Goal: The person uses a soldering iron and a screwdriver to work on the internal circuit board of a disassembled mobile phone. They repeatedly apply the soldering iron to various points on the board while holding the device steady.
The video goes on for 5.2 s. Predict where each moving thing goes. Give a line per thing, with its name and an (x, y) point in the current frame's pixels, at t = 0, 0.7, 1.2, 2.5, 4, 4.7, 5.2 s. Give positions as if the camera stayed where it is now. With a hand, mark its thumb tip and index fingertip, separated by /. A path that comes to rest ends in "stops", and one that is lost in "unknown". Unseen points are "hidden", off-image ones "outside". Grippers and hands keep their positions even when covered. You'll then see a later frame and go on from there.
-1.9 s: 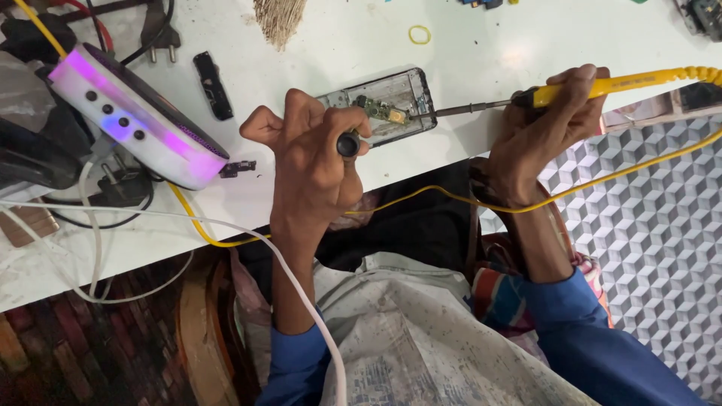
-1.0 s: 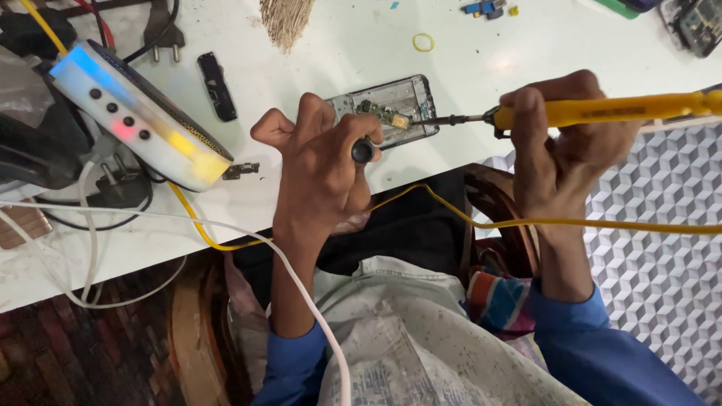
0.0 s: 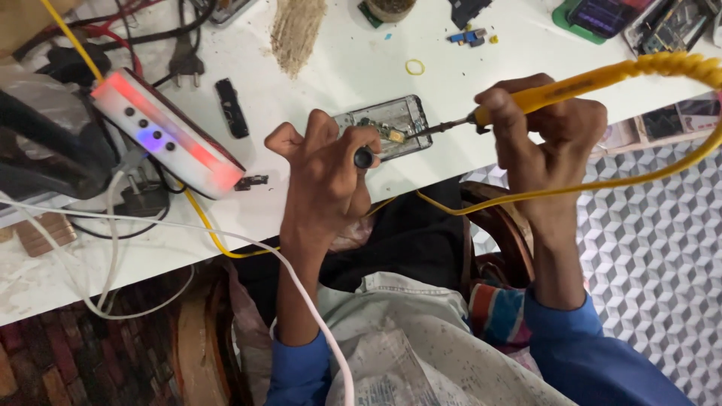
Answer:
yellow soldering iron: (513, 105) (478, 78) (450, 105) (512, 109) (498, 139) (490, 133) (507, 134)
black-capped screwdriver: (363, 157) (351, 201) (330, 228) (328, 186) (320, 198) (310, 183) (313, 189)
left hand: (353, 163)/(374, 153) (347, 205)/(362, 193) (327, 220)/(341, 220) (327, 184)/(342, 174) (322, 203)/(331, 195) (312, 196)/(322, 177) (318, 191)/(327, 184)
right hand: (494, 94)/(489, 102) (480, 93)/(475, 51) (449, 115)/(436, 78) (539, 101)/(502, 101) (516, 126)/(486, 133) (508, 109)/(475, 127) (530, 137)/(497, 127)

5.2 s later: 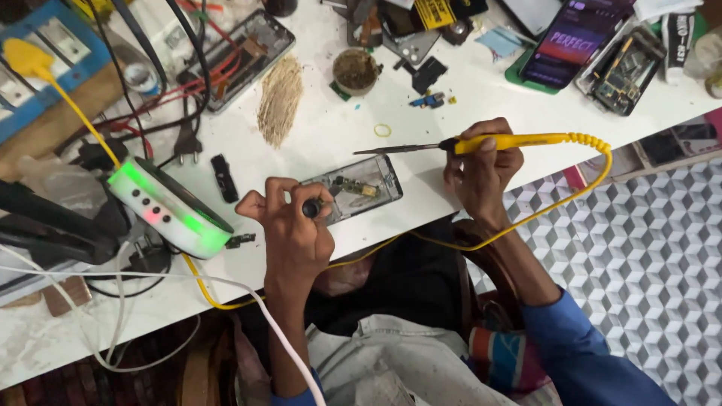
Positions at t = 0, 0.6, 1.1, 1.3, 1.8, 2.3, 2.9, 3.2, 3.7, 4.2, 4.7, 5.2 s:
yellow soldering iron: (476, 144) (475, 154) (462, 151) (465, 147) (466, 143) (460, 142) (462, 142) (464, 140) (466, 139) (471, 134) (476, 130) (492, 124)
black-capped screwdriver: (312, 206) (312, 209) (308, 205) (309, 205) (312, 201) (311, 198) (311, 197) (310, 198) (311, 200) (307, 197) (311, 194) (332, 212)
left hand: (317, 208)/(323, 200) (318, 210)/(318, 206) (316, 206)/(319, 200) (317, 205)/(320, 199) (321, 201)/(323, 198) (315, 200)/(320, 195) (319, 196)/(321, 197) (315, 199)/(320, 194) (316, 205)/(321, 197) (317, 197)/(320, 194) (323, 192)/(323, 185) (342, 208)/(347, 202)
right hand: (494, 144)/(469, 141) (483, 138)/(466, 149) (467, 137)/(449, 146) (473, 133)/(452, 144) (472, 129)/(453, 141) (466, 127)/(447, 140) (467, 127)/(447, 138) (469, 127)/(448, 139) (471, 126)/(449, 138) (480, 120)/(457, 129) (493, 119)/(464, 126) (515, 108)/(483, 125)

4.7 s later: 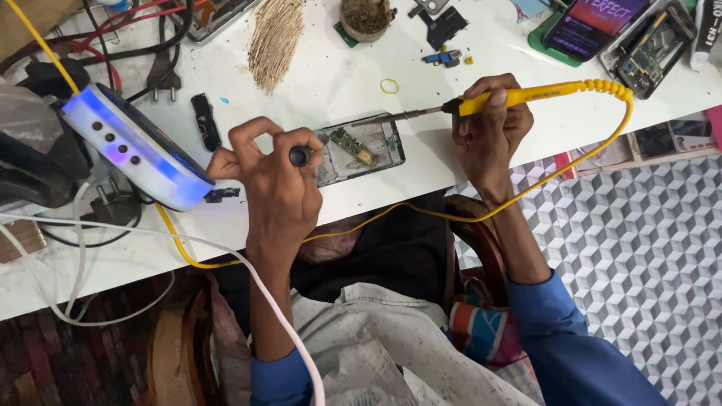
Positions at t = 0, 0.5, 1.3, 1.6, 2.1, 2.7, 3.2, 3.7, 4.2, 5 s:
yellow soldering iron: (485, 103) (502, 97) (513, 94) (512, 96) (513, 90) (510, 93) (504, 95) (509, 101) (492, 122) (501, 114)
black-capped screwdriver: (300, 156) (322, 177) (325, 163) (319, 172) (324, 135) (314, 142) (299, 138) (296, 135) (298, 147) (294, 154)
small green circuit board: (351, 145) (361, 151) (372, 149) (363, 143) (358, 141) (358, 141) (350, 145) stops
left hand: (314, 155)/(313, 147) (333, 174)/(340, 168) (339, 161)/(350, 151) (323, 171)/(338, 159) (319, 144)/(336, 133) (328, 151)/(330, 144) (310, 150)/(318, 140) (311, 137)/(315, 139) (312, 144)/(314, 149) (304, 152)/(312, 157)
right hand: (506, 91)/(471, 97) (531, 82)/(492, 98) (542, 82)/(502, 90) (537, 86)/(497, 94) (542, 78)/(500, 85) (540, 80)/(501, 89) (532, 83)/(492, 93) (538, 89)/(498, 99) (516, 114)/(486, 117) (527, 104)/(492, 107)

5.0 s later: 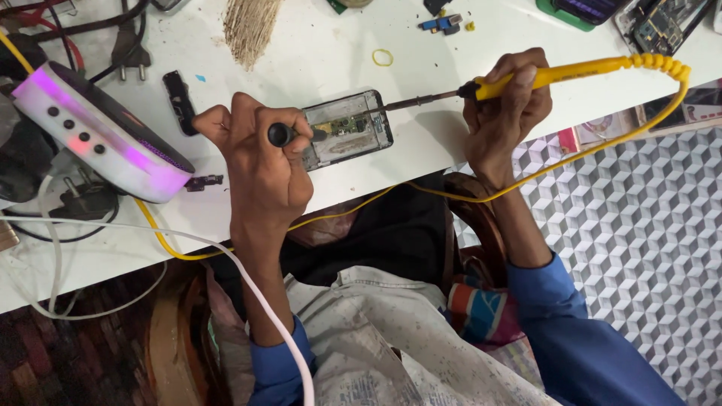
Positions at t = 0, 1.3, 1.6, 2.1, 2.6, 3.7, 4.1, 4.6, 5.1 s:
yellow soldering iron: (505, 85) (505, 82) (507, 83) (508, 81) (505, 78) (496, 109) (489, 98) (465, 84) (470, 91)
black-capped screwdriver: (281, 134) (280, 134) (279, 134) (278, 133) (276, 131) (291, 138) (308, 134) (321, 138) (322, 136)
left hand: (292, 131)/(300, 137) (288, 134)/(298, 137) (292, 129)/(299, 136) (295, 127)/(298, 137) (293, 123)/(297, 133) (291, 134)/(308, 132) (307, 133)/(322, 136) (314, 141)/(329, 141) (315, 134)/(328, 141)
right hand: (535, 73)/(496, 78) (533, 72)/(495, 76) (531, 71)/(494, 78) (535, 72)/(496, 76) (527, 72)/(490, 73) (481, 94)/(467, 105) (469, 84)/(462, 91) (435, 89)/(437, 90) (444, 99)/(442, 85)

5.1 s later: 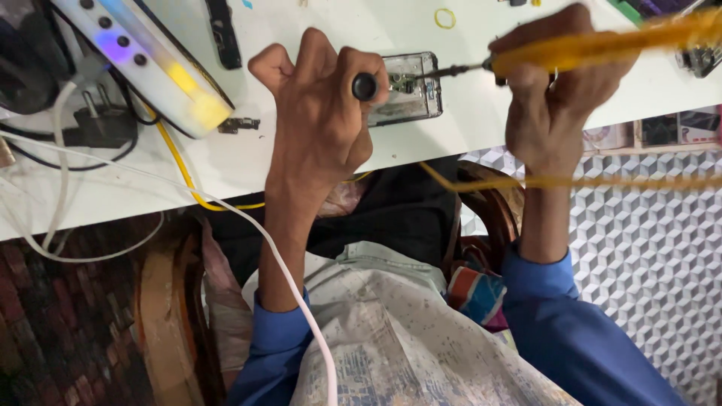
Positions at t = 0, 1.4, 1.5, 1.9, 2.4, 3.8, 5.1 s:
yellow soldering iron: (541, 56) (559, 73) (549, 78) (587, 55) outside (539, 48) (534, 46)
black-capped screwdriver: (363, 87) (358, 90) (357, 92) (347, 87) (343, 86) (324, 80) (318, 78)
left hand: (353, 85)/(372, 93) (352, 87)/(364, 98) (351, 90)/(362, 85) (350, 86)/(361, 91) (351, 76)/(360, 88) (337, 87)/(339, 82) (334, 78)/(336, 71)
right hand: (522, 58)/(502, 49) (532, 39)/(536, 55) (530, 48)/(512, 74) (617, 17)/(553, 41) outside (547, 52)/(534, 33) (550, 46)/(530, 33)

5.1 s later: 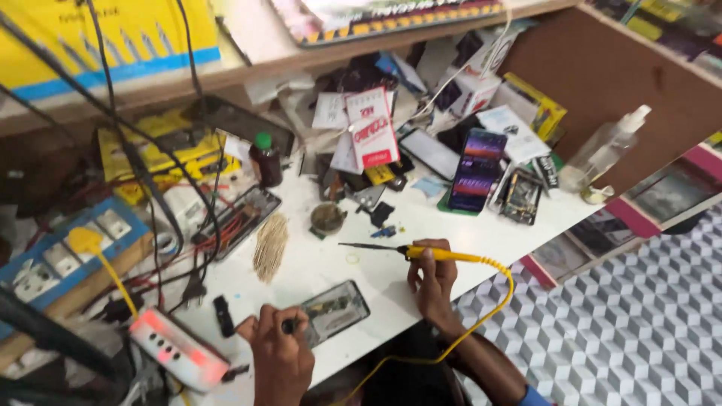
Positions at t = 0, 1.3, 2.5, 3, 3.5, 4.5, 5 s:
yellow soldering iron: (423, 253) (432, 252) (422, 252) (424, 255) (428, 257) (430, 289) (432, 286)
black-capped screwdriver: (290, 326) (293, 334) (291, 332) (297, 335) (295, 339) (305, 344) (306, 345)
left hand: (301, 321)/(300, 318) (296, 331)/(299, 327) (307, 323)/(300, 322) (302, 330)/(304, 329) (298, 341)/(304, 329) (307, 338)/(312, 335) (310, 333)/(312, 333)
right hand: (430, 251)/(418, 246) (442, 249)/(425, 246) (430, 247)/(416, 248) (433, 248)/(417, 253) (437, 248)/(422, 254) (437, 285)/(427, 283) (442, 281)/(431, 280)

